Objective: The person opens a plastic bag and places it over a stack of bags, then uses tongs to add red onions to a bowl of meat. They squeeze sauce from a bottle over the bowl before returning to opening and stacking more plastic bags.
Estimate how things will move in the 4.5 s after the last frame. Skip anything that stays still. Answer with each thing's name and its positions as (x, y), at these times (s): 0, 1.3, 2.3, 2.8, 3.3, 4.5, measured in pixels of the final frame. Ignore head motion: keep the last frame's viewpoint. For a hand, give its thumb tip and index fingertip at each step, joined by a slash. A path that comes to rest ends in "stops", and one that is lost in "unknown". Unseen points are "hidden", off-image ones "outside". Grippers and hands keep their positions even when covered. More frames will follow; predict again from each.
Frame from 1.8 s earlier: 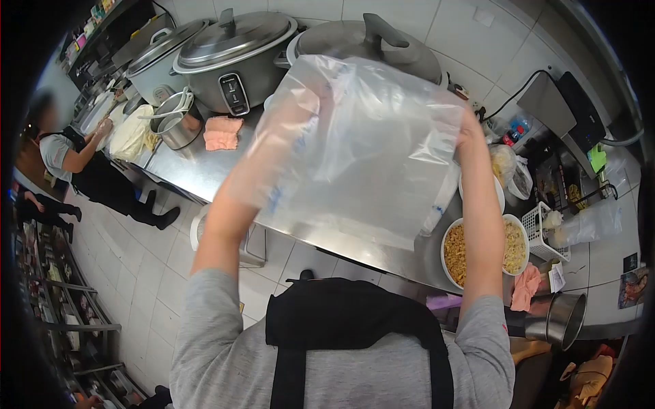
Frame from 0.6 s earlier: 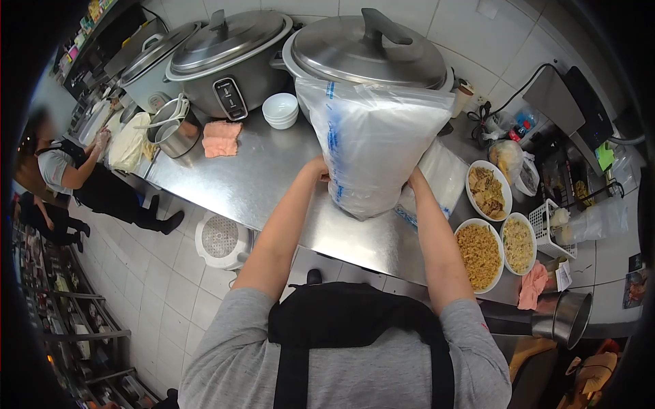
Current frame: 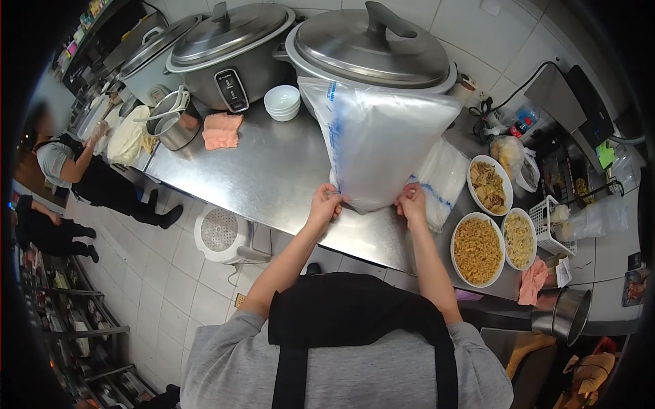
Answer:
clear plastic bag with blue print: (377, 141) (381, 144) (391, 147) (394, 141) (391, 135) (376, 143)
left hand: (342, 197)/(335, 187) (370, 149)/(371, 138) (378, 177)/(355, 141) (371, 196)/(356, 160) (366, 198)/(354, 177) (196, 199)/(193, 184)
right hand: (400, 196)/(403, 186) (395, 161)/(397, 154) (395, 184)/(411, 159) (396, 190)/(412, 164) (398, 186)/(410, 165) (174, 92)/(174, 91)

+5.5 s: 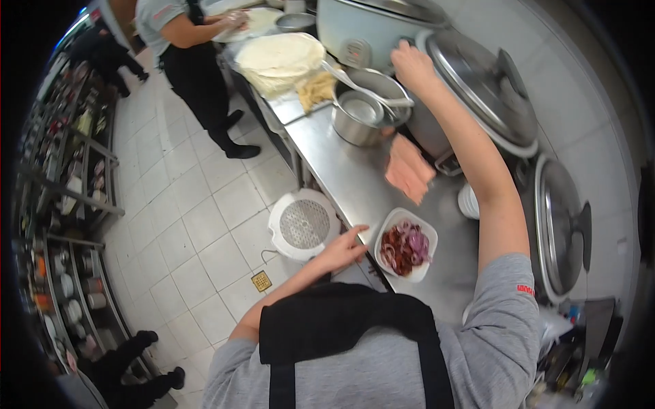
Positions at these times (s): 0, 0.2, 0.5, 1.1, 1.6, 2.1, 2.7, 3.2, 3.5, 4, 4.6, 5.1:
metal tongs: (394, 107) (404, 131) (435, 160) (448, 265) (442, 264) (447, 253) (440, 261) (441, 254) (454, 255) (439, 255) (448, 259) (443, 272)
left hand: (367, 246)/(368, 226) (373, 248)/(374, 229) (378, 252)/(381, 230) (382, 253)/(387, 232) stops
right hand: (398, 62)/(398, 59) (416, 128)/(415, 122) (450, 181)/(451, 171) (458, 277)/(464, 273) (456, 273)/(461, 271) (459, 262)/(463, 261) (453, 270)/(458, 266) (453, 263)/(458, 260) (466, 265)/(471, 263) (452, 264)/(458, 263) (460, 268)/(466, 266) (457, 280)/(462, 277)

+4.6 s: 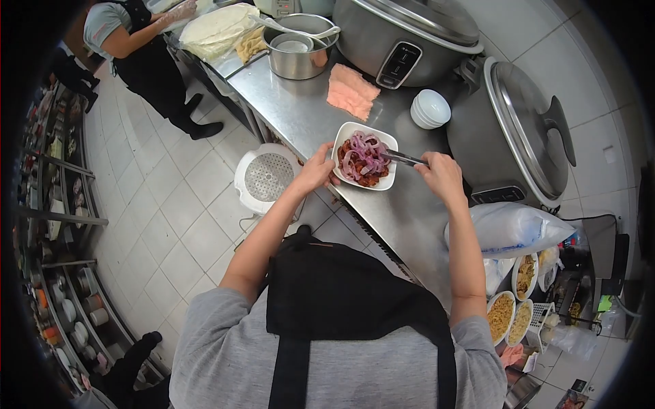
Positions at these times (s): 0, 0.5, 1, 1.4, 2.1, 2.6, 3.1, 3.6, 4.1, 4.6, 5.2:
square white bowl of meat and red onions: (365, 156) (366, 156) (365, 156) (366, 157) (366, 157) (366, 157) (365, 157) (365, 157) (365, 157) (365, 157) (368, 138)
metal tongs: (403, 158) (398, 170) (402, 170) (408, 171) (407, 167) (391, 170) (363, 51) (314, 43) (314, 29) hidden hidden
left hand: (331, 164)/(334, 145) (332, 164)/(334, 145) (332, 164)/(334, 146) (332, 164)/(335, 145) (331, 164)/(334, 145) (332, 162)/(332, 146) (279, 175)/(278, 161) (227, 189)/(226, 178) (232, 168)/(231, 158) (273, 166)/(277, 155) (336, 145)/(342, 129)
right hand: (420, 166)/(427, 165) (416, 175)/(422, 172) (418, 177)/(426, 175) (423, 180)/(431, 179) (423, 173)/(431, 173) (414, 175)/(421, 172) (382, 63)/(388, 61) (320, 30)/(316, 29) (319, 5)/(314, 3) (316, 4)/outside (426, 211)/(428, 205)

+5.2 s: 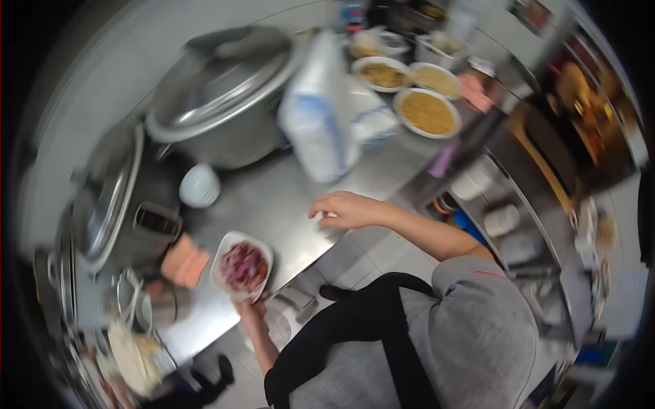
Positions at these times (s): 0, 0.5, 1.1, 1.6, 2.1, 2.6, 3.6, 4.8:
square white bowl of meat and red onions: (243, 266) (345, 235) (520, 237) (549, 227) (560, 239) (565, 254) (560, 246) (544, 225)
translucent sauce squeeze bottle: hidden hidden (594, 243) (593, 242) (599, 248) (598, 258) (618, 252) hidden
left hand: (248, 297)/(233, 285) (330, 266)/(322, 244) (506, 239)/(507, 229) (538, 223)/(540, 218) (551, 236)/(550, 228) (558, 250)/(558, 244) (554, 244)/(554, 237) (545, 251)/(534, 230)
right hand: (323, 225)/(317, 218) (482, 238)/(481, 233) (579, 255)/(586, 257) (586, 242)/(593, 250) (587, 253)/(592, 241) (585, 256)/(585, 253) (614, 251)/(621, 255) (571, 183)/(565, 174)

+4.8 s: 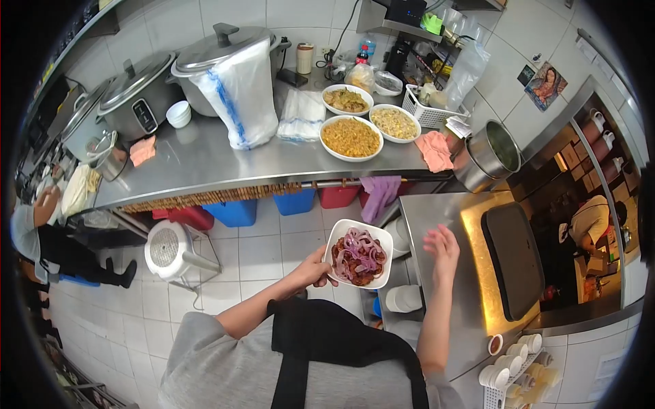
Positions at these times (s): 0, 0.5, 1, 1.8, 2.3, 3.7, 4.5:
clear plastic bag with blue stripe: (301, 116) (301, 116) (301, 116) (301, 116) (301, 116) (302, 108) (310, 83)
square white bowl of meat and red onions: (358, 255) (336, 200) (391, 167) (407, 146) stops
white bowl of pale fried rice: (394, 123) (394, 123) (389, 110) stops
left hand: (329, 271)/(337, 248) (309, 213)/(314, 196) (374, 170)/(375, 160) (383, 163)/(386, 170) (278, 140)/(279, 138) (299, 126)/(300, 124) (299, 130)/(300, 127)
right hand: (438, 236)/(440, 225) (408, 143)/(412, 144) (411, 124)/(405, 126) (440, 148)/(446, 147) (389, 113)/(390, 111) (305, 124)/(306, 124) (331, 57)/(334, 62)

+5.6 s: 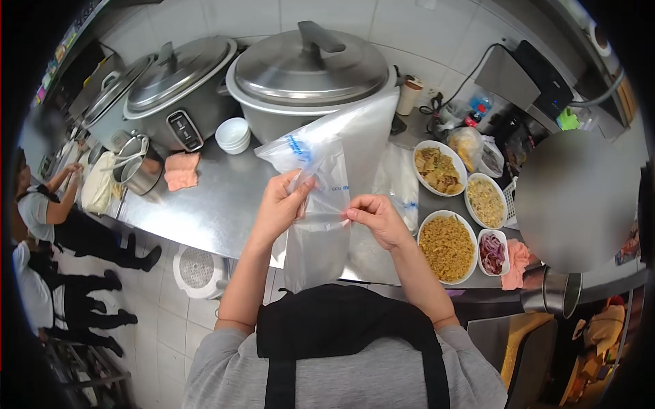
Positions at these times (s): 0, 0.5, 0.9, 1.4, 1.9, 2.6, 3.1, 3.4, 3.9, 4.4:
clear plastic bag with blue stripe: (319, 220) (296, 219) (330, 203) (334, 210) (330, 192) (320, 222) (309, 219) (361, 229) (396, 143) (332, 119)
left hand: (315, 179)/(316, 191) (267, 187)/(268, 184) (300, 150)/(290, 133) (295, 179)/(278, 148) (316, 219)/(304, 215) (302, 230)/(306, 242) (273, 213)/(272, 219) (343, 256)/(312, 230) (286, 99)/(302, 99) (294, 173)/(304, 169)
right hand: (347, 214)/(344, 214) (331, 218)/(335, 220) (364, 208)/(370, 214) (359, 217)/(360, 217) (363, 200)/(370, 197) (344, 198)/(356, 202) (351, 249)/(353, 238) (422, 255)/(419, 244) (395, 101)/(390, 101) (365, 148)/(364, 147)

